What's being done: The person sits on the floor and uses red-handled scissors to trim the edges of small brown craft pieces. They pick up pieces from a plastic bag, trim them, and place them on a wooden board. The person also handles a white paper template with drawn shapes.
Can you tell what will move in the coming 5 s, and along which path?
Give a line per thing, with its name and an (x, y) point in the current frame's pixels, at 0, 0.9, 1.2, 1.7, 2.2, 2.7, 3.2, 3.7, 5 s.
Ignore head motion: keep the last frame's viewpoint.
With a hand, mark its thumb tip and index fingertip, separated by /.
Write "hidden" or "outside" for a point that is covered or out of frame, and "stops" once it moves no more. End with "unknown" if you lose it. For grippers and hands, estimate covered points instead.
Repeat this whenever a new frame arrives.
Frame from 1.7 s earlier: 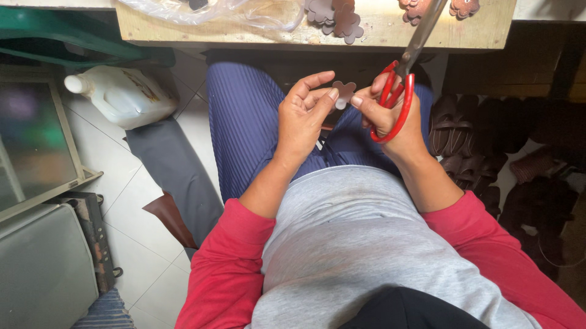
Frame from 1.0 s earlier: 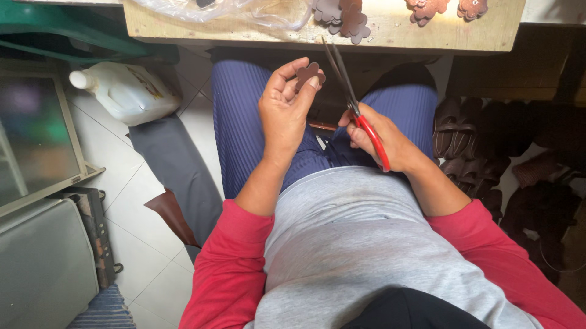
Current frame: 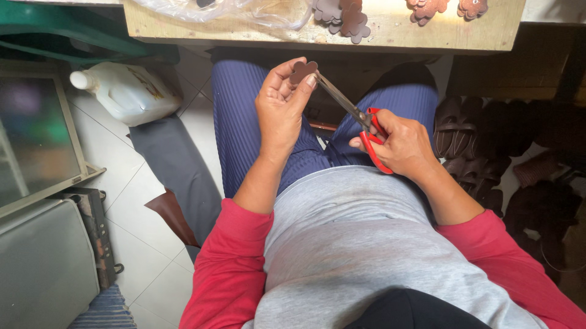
brown leather flower piece: (304, 73) (304, 74) (303, 75) (302, 75) (304, 75) (309, 81) (310, 77) (314, 78) (320, 81)
left hand: (312, 80)/(303, 61) (312, 80)/(303, 60) (311, 80)/(302, 60) (311, 80)/(303, 61) (311, 80)/(305, 63) (300, 73)/(312, 67) (311, 79)/(306, 61) (313, 82)/(312, 64) (316, 85)/(313, 72)
right hand: (351, 144)/(380, 133) (350, 143)/(381, 134) (352, 143)/(381, 136) (352, 144)/(384, 138) (357, 141)/(386, 136) (353, 138)/(363, 135) (347, 141)/(372, 132) (348, 136)/(375, 123) (347, 128)/(383, 118)

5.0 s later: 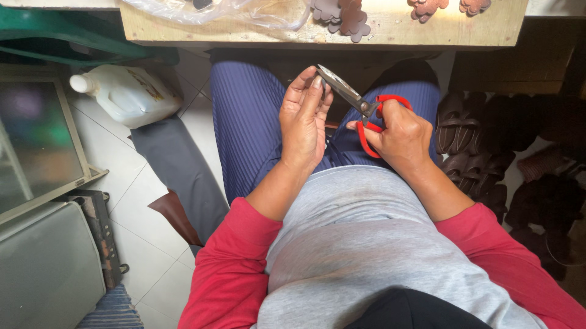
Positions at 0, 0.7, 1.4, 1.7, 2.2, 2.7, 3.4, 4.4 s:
red-handled scissors: (363, 107) (365, 108) (369, 102) (369, 106) (381, 81) (411, 67) (370, 103) (381, 132)
brown leather flower piece: (320, 80) (318, 82) (318, 85) (319, 85) (335, 92) (347, 102) (334, 95) (322, 95)
left hand: (316, 85)/(313, 71) (314, 84)/(312, 71) (312, 81)/(314, 68) (304, 75)/(316, 65) (336, 90)/(334, 75) (309, 73)/(309, 55) (328, 88)/(331, 73) (325, 93)/(317, 59)
right hand: (348, 126)/(384, 117) (351, 128)/(388, 122) (356, 124)/(384, 123) (358, 125)/(378, 125) (351, 116)/(365, 111) (358, 106)/(378, 95) (365, 124)/(359, 124) (379, 153)/(385, 160)

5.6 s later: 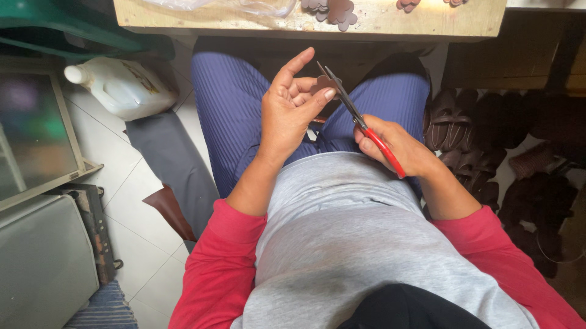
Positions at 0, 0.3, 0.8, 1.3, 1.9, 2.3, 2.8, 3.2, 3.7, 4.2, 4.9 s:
red-handled scissors: (359, 121) (359, 122) (359, 122) (361, 115) (374, 117) (376, 114) (374, 117) (374, 116) (378, 102) (377, 54) (390, 46)
brown leather flower piece: (325, 88) (325, 88) (324, 88) (315, 78) (305, 77) (305, 79) (305, 81) (305, 81) (305, 81) (328, 94) (331, 100)
left hand: (329, 92)/(310, 50) (328, 93)/(310, 52) (328, 92)/(309, 50) (318, 80)/(312, 54) (311, 81)/(305, 55) (311, 82)/(306, 57) (311, 84)/(308, 59) (310, 85)/(308, 60) (310, 83)/(302, 57) (331, 99)/(314, 56) (333, 105)/(318, 62)
right hand: (357, 143)/(364, 143) (357, 142)/(368, 147) (357, 143)/(370, 147) (359, 136)/(366, 142) (365, 143)/(396, 134) (363, 139)/(399, 124) (362, 142)/(394, 124) (362, 141)/(393, 125) (366, 124)/(388, 130) (338, 94)/(358, 85) (351, 80)/(363, 73)

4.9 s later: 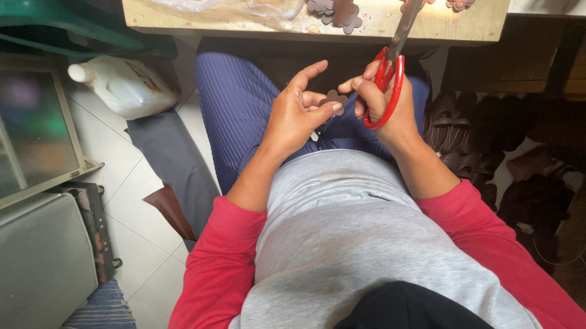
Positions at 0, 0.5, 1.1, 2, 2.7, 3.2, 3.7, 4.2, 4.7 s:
red-handled scissors: (394, 49) (413, 46) outside outside outside outside outside stops
brown leather flower piece: (334, 101) (352, 84) (347, 6) hidden hidden hidden hidden hidden hidden
left hand: (337, 106)/(322, 64) (317, 80)/(319, 89) (306, 78)/(306, 75) outside outside outside outside outside outside
right hand: (354, 82)/(367, 76) (363, 76)/(385, 68) (354, 8)/(376, 1) outside (359, 2)/outside outside stops

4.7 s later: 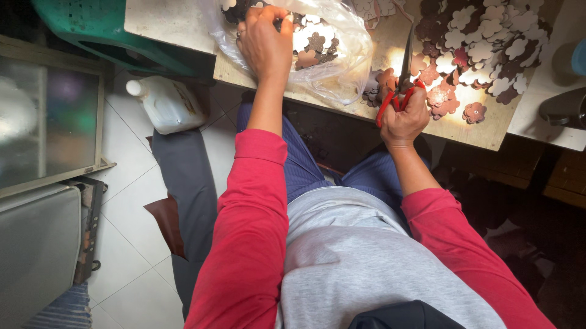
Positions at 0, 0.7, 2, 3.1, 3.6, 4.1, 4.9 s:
brown leather flower piece: hidden (285, 37) (295, 46) stops
left hand: (287, 20)/(279, 14) (273, 39)/(274, 35) (268, 56)/(252, 38) (266, 7)/(256, 10) (310, 24)/(289, 16) (274, 7)/(272, 8) (318, 19)/(306, 11)

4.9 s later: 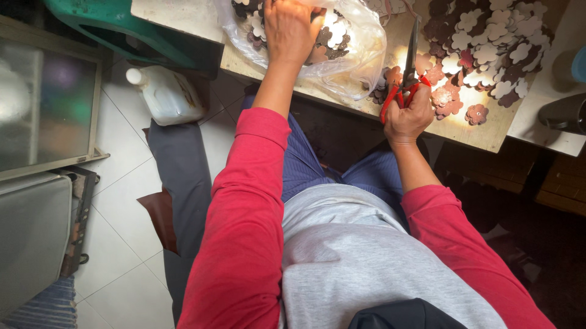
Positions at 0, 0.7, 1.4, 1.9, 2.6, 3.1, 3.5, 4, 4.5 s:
red-handled scissors: (408, 80) (409, 78) (408, 79) (406, 79) (405, 79) (405, 78) (402, 76) (438, 91) (422, 121)
brown leather flower piece: hidden hidden hidden hidden hidden hidden (305, 57) (350, 111) (367, 141)
left hand: (325, 16)/(313, 8) (301, 53)/(297, 49) (294, 17)/(278, 6) outside (267, 6)/(267, 9) (273, 26)/(265, 20) (306, 59)/(306, 38) (349, 111)/(347, 112) (358, 137)/(357, 131)
right hand: (392, 87)/(406, 93) (395, 87)/(407, 88) (394, 86)/(408, 92) (392, 88)/(406, 93) (391, 89)/(405, 94) (391, 88)/(405, 92) (391, 88)/(404, 90) (410, 101)/(417, 102) (377, 143)/(393, 139)

